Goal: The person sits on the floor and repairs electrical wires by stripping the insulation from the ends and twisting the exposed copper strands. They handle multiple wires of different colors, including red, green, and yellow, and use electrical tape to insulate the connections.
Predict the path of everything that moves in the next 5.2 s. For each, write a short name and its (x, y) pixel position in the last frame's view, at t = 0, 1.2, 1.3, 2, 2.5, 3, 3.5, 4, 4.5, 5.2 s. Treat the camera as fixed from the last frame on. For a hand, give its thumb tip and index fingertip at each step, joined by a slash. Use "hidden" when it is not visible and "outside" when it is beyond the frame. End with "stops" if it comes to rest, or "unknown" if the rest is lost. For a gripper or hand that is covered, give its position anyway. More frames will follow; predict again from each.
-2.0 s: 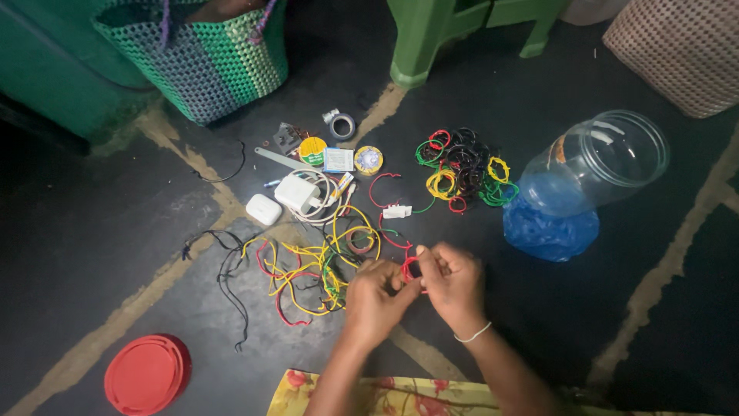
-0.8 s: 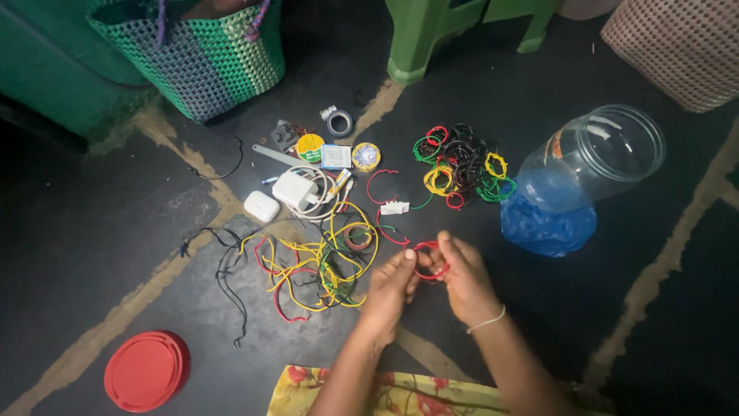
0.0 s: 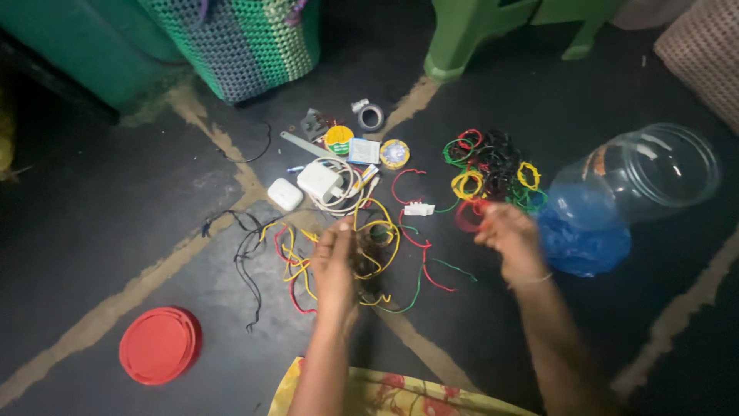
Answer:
coiled red wire: (471, 215) (509, 160) stops
long green wire: hidden hidden hidden (345, 269) (383, 240) (482, 245) (537, 263) (541, 267) (553, 291) (520, 274)
tangle of mostly yellow wires: (337, 254) (332, 253) (331, 254) (338, 254) (318, 264) (335, 249) (308, 248) (319, 251) stops
short red wire piece: (434, 270) (437, 241) (445, 236) stops
left hand: (344, 226)/(354, 217) (366, 229)/(376, 226) (359, 228)/(370, 225) (298, 232)/(306, 225) (397, 267)/(378, 223) (370, 256)/(364, 227) (352, 242)/(335, 214) (405, 241)/(409, 236) (441, 263)/(439, 236) (462, 279)/(472, 283)
right hand: (495, 210)/(488, 209) (464, 249)/(466, 233) (453, 265)/(447, 247) (346, 282)/(354, 272) (402, 254)/(391, 254) (543, 221)/(536, 217) (633, 210)/(621, 215) (637, 217)/(624, 211) (622, 240)/(608, 237) (578, 240)/(560, 244)

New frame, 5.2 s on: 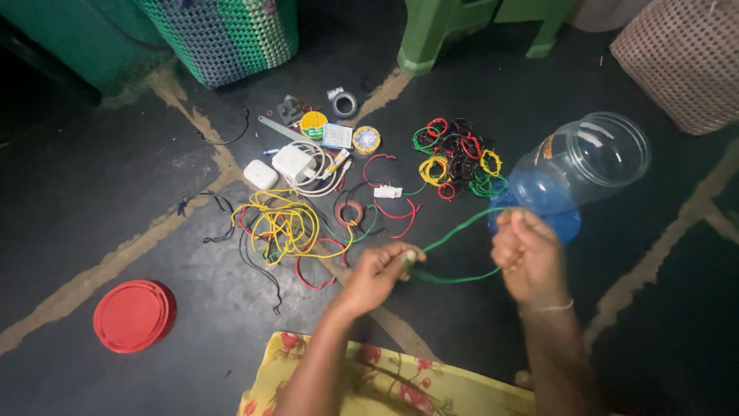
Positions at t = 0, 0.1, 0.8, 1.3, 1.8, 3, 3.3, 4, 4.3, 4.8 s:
long green wire: (462, 245) (471, 245) (474, 237) (427, 252) (418, 263) (408, 251) (412, 245) (394, 232) (393, 232) (442, 248)
left hand: (413, 253)/(424, 258) (417, 261)/(426, 270) (389, 237)/(386, 224) (399, 232)/(409, 236) (409, 242)/(416, 244) (408, 249)/(408, 241) (415, 251)/(415, 255) (367, 229)/(370, 225) (351, 224)/(344, 202) (407, 269)/(414, 269)
right hand: (519, 215)/(504, 220) (529, 208)/(516, 214) (530, 202)/(519, 207) (467, 234)/(479, 222) (431, 235)/(432, 225) (418, 229)/(420, 233) (417, 230)/(424, 235) (380, 261)/(367, 265) (428, 244)/(425, 244) (480, 210)/(478, 213)

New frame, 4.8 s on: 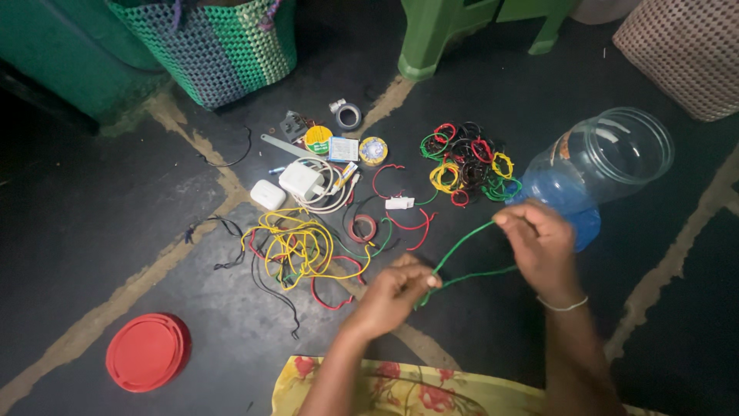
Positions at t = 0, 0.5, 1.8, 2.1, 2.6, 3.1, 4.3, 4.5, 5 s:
long green wire: (464, 257) (375, 241) (422, 248) (373, 236) (436, 267) (411, 242) (410, 248) (420, 254) (423, 271)
left hand: (429, 280)/(435, 280) (321, 225)/(320, 203) (415, 278)/(432, 255) (362, 234)/(363, 210) (422, 284)/(440, 272) (407, 254)/(421, 234) (409, 252)/(416, 237) (417, 267)/(425, 254) (420, 272)/(434, 273)
right hand: (502, 216)/(500, 219) (420, 274)/(416, 271) (471, 226)/(466, 226) (417, 280)/(413, 279) (461, 254)/(458, 255) (449, 249)/(446, 248) (434, 283)/(431, 280) (427, 279)/(428, 273) (436, 268)/(435, 263)

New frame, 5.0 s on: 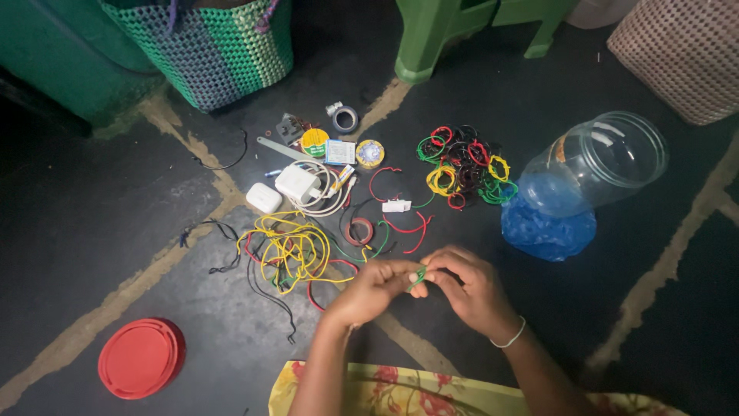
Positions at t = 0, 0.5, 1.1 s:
long green wire: (419, 276) (432, 280) (440, 285)
left hand: (416, 277)/(430, 277) (431, 292)/(436, 282) (422, 293)/(435, 276)
right hand: (432, 273)/(431, 268) (437, 268)/(440, 268) (445, 265)/(448, 264)

